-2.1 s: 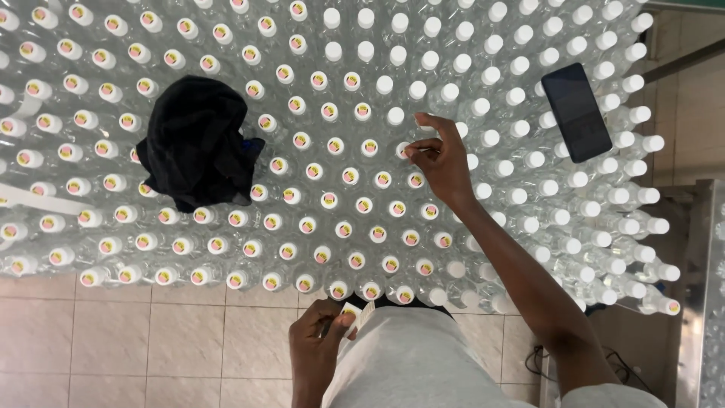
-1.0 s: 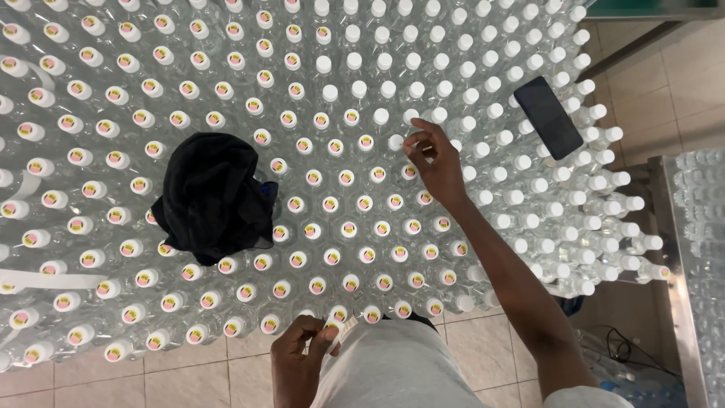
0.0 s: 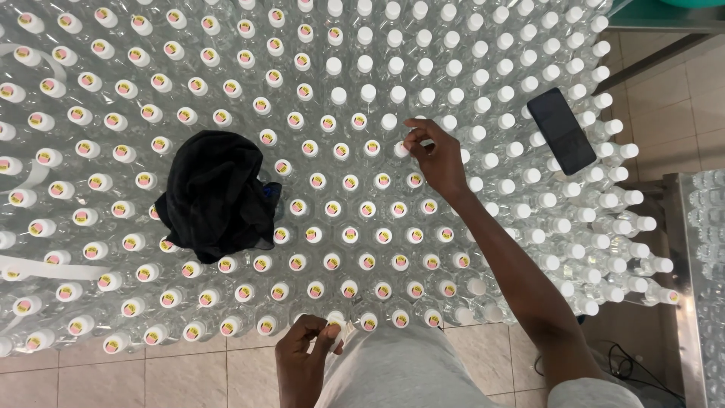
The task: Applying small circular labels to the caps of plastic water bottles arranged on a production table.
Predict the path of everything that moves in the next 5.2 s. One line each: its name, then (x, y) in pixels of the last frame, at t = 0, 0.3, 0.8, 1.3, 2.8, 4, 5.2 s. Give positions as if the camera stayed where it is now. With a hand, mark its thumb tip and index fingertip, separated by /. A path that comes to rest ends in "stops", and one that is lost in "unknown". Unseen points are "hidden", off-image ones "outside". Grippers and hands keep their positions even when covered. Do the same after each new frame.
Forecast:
white backing strip with round stickers: (340, 329) (340, 326) (340, 323) (340, 323) (330, 323) (320, 295) (346, 310)
left hand: (336, 325)/(331, 340) (337, 322)/(331, 337) (338, 319)/(333, 333) (339, 316)/(333, 331) (329, 320)/(325, 334) (318, 286)/(315, 296) (351, 311)/(341, 312)
right hand: (409, 143)/(406, 124) (406, 143)/(407, 119) (402, 147)/(405, 105) (396, 146)/(398, 117) (392, 111)/(392, 118) (390, 177)/(379, 179) (353, 320)/(355, 306)

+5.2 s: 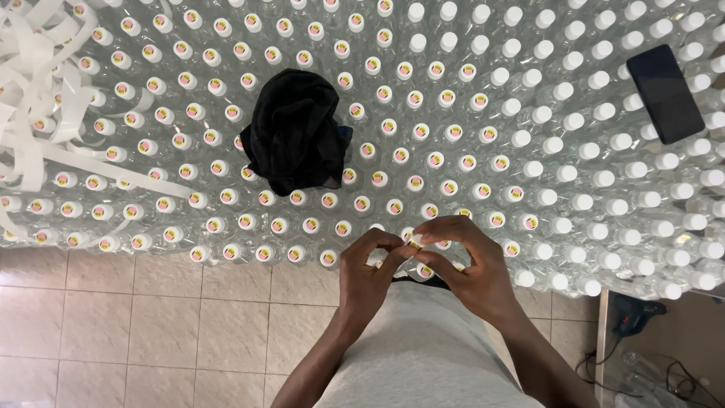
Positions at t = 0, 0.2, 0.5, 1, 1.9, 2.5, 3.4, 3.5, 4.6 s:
white backing strip with round stickers: (411, 244) (417, 243) (421, 245) (427, 246) (433, 245) (419, 249) (335, 297) (334, 294) (327, 46)
left hand: (415, 246)/(404, 248) (422, 250)/(411, 223) (419, 246)/(415, 240) (425, 248)/(419, 250) (434, 244)/(423, 245) (437, 249)/(434, 240) (349, 281)/(355, 286) (344, 278)/(350, 284) outside
right hand: (418, 253)/(422, 238) (427, 246)/(435, 221) (434, 239)/(445, 212) (438, 245)/(464, 197) (443, 251)/(474, 203) (451, 243)/(487, 197) (416, 33)/outside (413, 32)/outside (454, 34)/outside

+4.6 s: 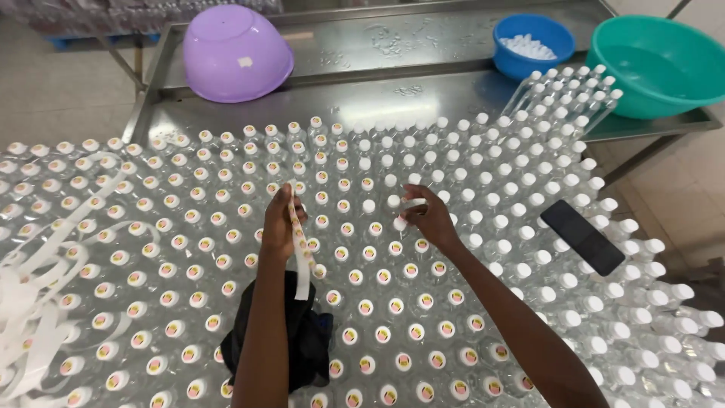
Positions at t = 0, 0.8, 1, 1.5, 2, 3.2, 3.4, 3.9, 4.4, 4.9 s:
white backing strip with round stickers: (300, 244) (302, 242) (301, 242) (303, 239) (301, 241) (302, 239) (302, 240) (305, 246) (313, 235) (320, 235)
left hand: (287, 185)/(289, 199) (305, 194)/(307, 200) (303, 196)/(304, 200) (308, 196)/(310, 198) (305, 200)/(306, 199) (309, 198)/(310, 201) (309, 198)/(311, 201) (311, 205)/(310, 202) (327, 204)/(325, 208) (333, 211)/(335, 199)
right hand: (403, 217)/(406, 186) (403, 215)/(402, 185) (418, 206)/(421, 184) (426, 216)/(429, 196) (429, 216)/(425, 195) (454, 213)/(454, 212) (452, 214)/(454, 215) (450, 221)/(453, 212) (330, 204)/(331, 188) (339, 201)/(336, 194)

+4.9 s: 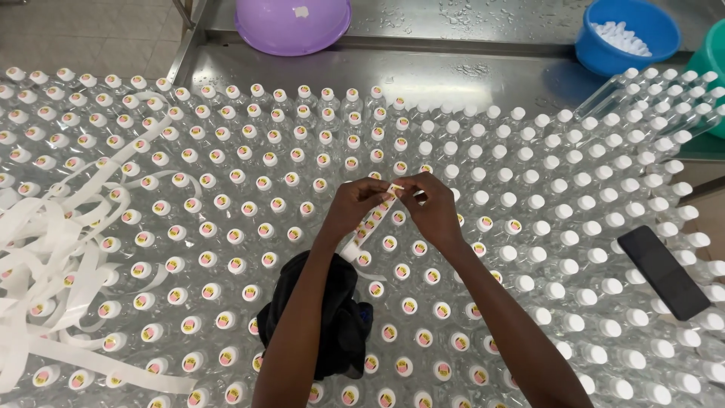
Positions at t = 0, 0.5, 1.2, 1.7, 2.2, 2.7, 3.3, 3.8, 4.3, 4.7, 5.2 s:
white backing strip with round stickers: (370, 223) (369, 223) (367, 225) (371, 225) (375, 226) (381, 224) (380, 228) (385, 229) (387, 230) (381, 226) (404, 220)
left hand: (387, 198)/(390, 185) (388, 198)/(392, 190) (387, 193)/(386, 194) (393, 193)/(387, 188) (391, 196)/(392, 192) (389, 193)/(388, 193) (391, 196)/(390, 191) (394, 195)/(391, 199) (401, 202)/(395, 177) (395, 205)/(394, 198) (394, 198)/(394, 198)
right hand: (398, 191)/(396, 182) (397, 195)/(396, 187) (402, 189)/(403, 187) (400, 193)/(404, 181) (399, 192)/(406, 168) (399, 195)/(419, 152) (403, 192)/(422, 149) (395, 193)/(412, 148) (400, 196)/(411, 149) (396, 196)/(409, 153) (455, 189)/(480, 150)

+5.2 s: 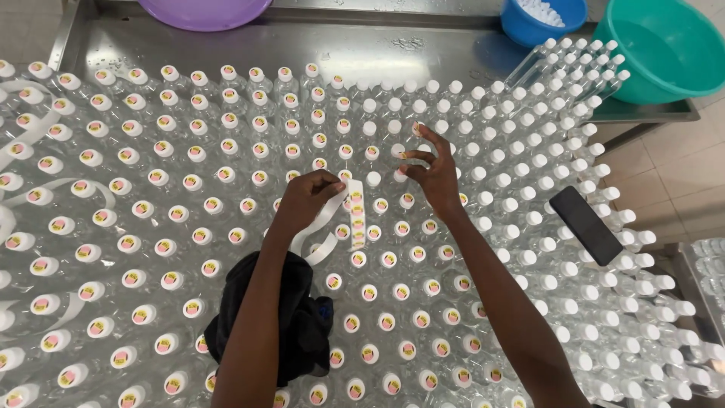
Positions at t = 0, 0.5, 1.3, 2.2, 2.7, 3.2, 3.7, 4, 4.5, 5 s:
right hand: (403, 169)/(422, 128) (376, 174)/(385, 133) (388, 158)/(396, 125) (404, 171)/(407, 143) (426, 160)/(436, 131) (435, 172)/(441, 149) (436, 172)/(441, 148) (431, 175)/(434, 150) (438, 167)/(438, 149) (458, 171)/(458, 173)

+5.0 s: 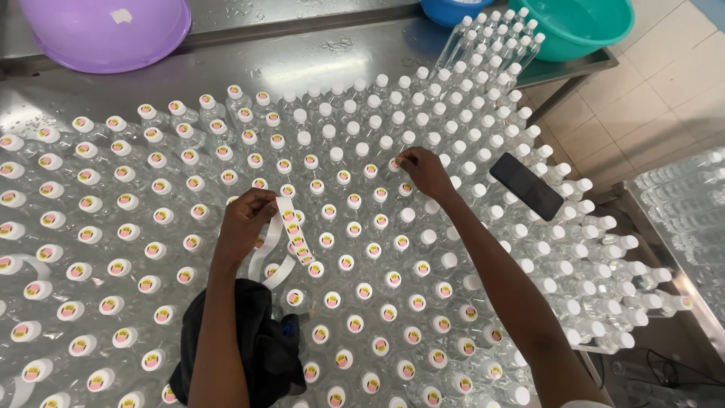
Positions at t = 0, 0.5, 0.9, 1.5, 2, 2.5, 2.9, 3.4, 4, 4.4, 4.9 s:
white backing strip with round stickers: (290, 222) (290, 223) (290, 226) (280, 228) (287, 231) (289, 236) (287, 234) (281, 234) (283, 228) (283, 225) (280, 230)
left hand: (274, 206)/(278, 199) (273, 206)/(278, 199) (273, 208)/(275, 198) (281, 204)/(286, 198) (290, 212)/(287, 178) (293, 208)/(293, 193) (292, 206)/(294, 200) (297, 207)/(292, 181) (292, 205)/(290, 206) (299, 209)/(295, 187) (297, 206)/(289, 212)
right hand: (397, 160)/(398, 162) (397, 163)/(395, 160) (401, 149)/(395, 148) (295, 213)/(286, 199) (294, 201)/(291, 183) (296, 204)/(290, 194) (298, 203)/(296, 196) (301, 202)/(299, 178) (301, 203)/(297, 171) (303, 200)/(306, 155) (306, 196)/(304, 163)

